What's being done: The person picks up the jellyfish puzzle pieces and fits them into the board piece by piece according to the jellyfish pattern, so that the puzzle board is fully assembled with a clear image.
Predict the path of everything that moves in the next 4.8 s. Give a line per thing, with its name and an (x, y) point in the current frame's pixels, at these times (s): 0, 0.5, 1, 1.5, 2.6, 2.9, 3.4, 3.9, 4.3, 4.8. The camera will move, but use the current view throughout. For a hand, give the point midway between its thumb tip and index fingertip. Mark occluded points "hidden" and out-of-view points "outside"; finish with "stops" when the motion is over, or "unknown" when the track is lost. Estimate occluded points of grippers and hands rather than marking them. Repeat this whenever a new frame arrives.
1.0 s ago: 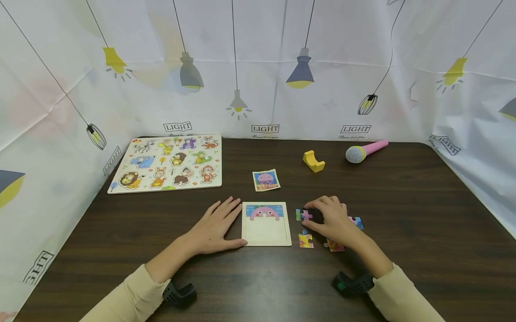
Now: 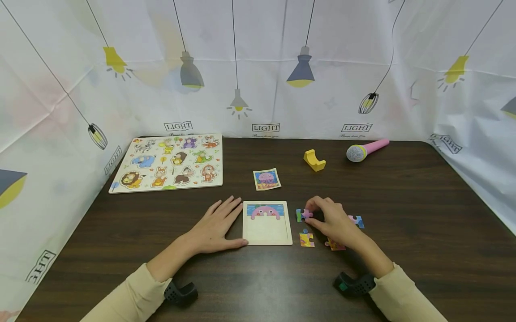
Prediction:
green and pink puzzle piece: (304, 215) (298, 213) (281, 219) (264, 219) (254, 221) stops
right hand: (313, 213) (307, 210) (293, 215) (275, 216) (264, 218) stops

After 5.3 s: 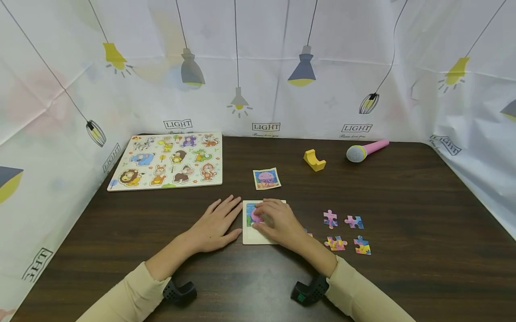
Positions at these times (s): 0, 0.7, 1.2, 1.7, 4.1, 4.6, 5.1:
pink jellyfish puzzle piece: (330, 218) (330, 218) (330, 218) (330, 218) (329, 215) (314, 212) (296, 213)
right hand: (263, 219) (273, 212) (301, 208) (327, 210) (336, 208) (321, 205) (302, 206)

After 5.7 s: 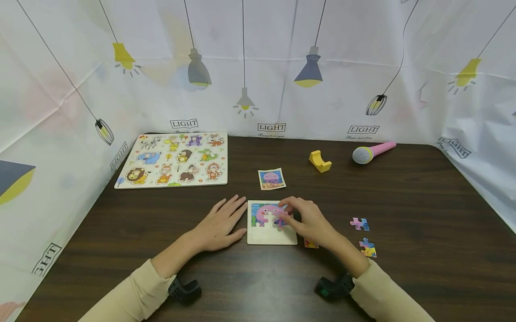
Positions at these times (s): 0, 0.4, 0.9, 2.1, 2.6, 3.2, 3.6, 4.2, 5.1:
pink jellyfish puzzle piece: (280, 217) (272, 219) stops
right hand: (287, 211) (279, 212) (277, 212) (278, 215) (278, 215) (288, 212) (304, 213) (338, 209) (362, 215)

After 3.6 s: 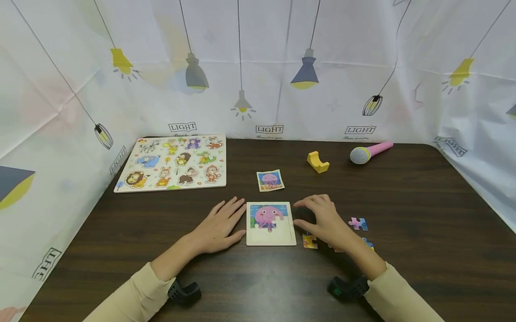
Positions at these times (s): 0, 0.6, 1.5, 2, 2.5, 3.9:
pink and blue puzzle piece: (358, 224) (358, 224) (358, 224) (359, 219) (360, 217) (318, 206)
right hand: (302, 213) (336, 209) (360, 215) (358, 216) (360, 215) (322, 199)

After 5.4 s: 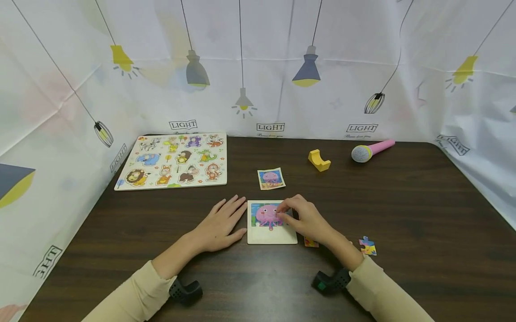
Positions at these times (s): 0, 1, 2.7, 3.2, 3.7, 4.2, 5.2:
yellow puzzle piece with blue tab: (310, 241) (310, 241) (310, 241) (311, 239) (311, 237) (301, 234) (269, 232)
right hand: (286, 213) (285, 216) (315, 234) (316, 236) (319, 230) (311, 225) (279, 222)

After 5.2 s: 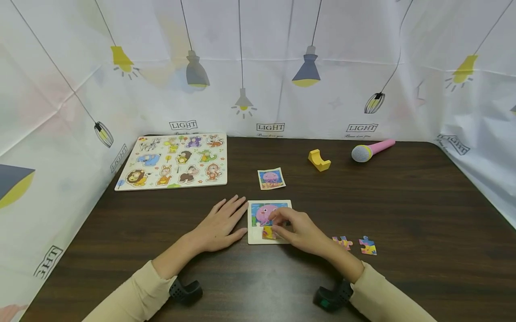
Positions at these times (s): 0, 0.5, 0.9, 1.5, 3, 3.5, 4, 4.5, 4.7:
yellow puzzle piece with blue tab: (269, 232) (260, 231) stops
right hand: (279, 222) (269, 222) (267, 223) (267, 226) (265, 229) (265, 229) (268, 229) (289, 228) (295, 227)

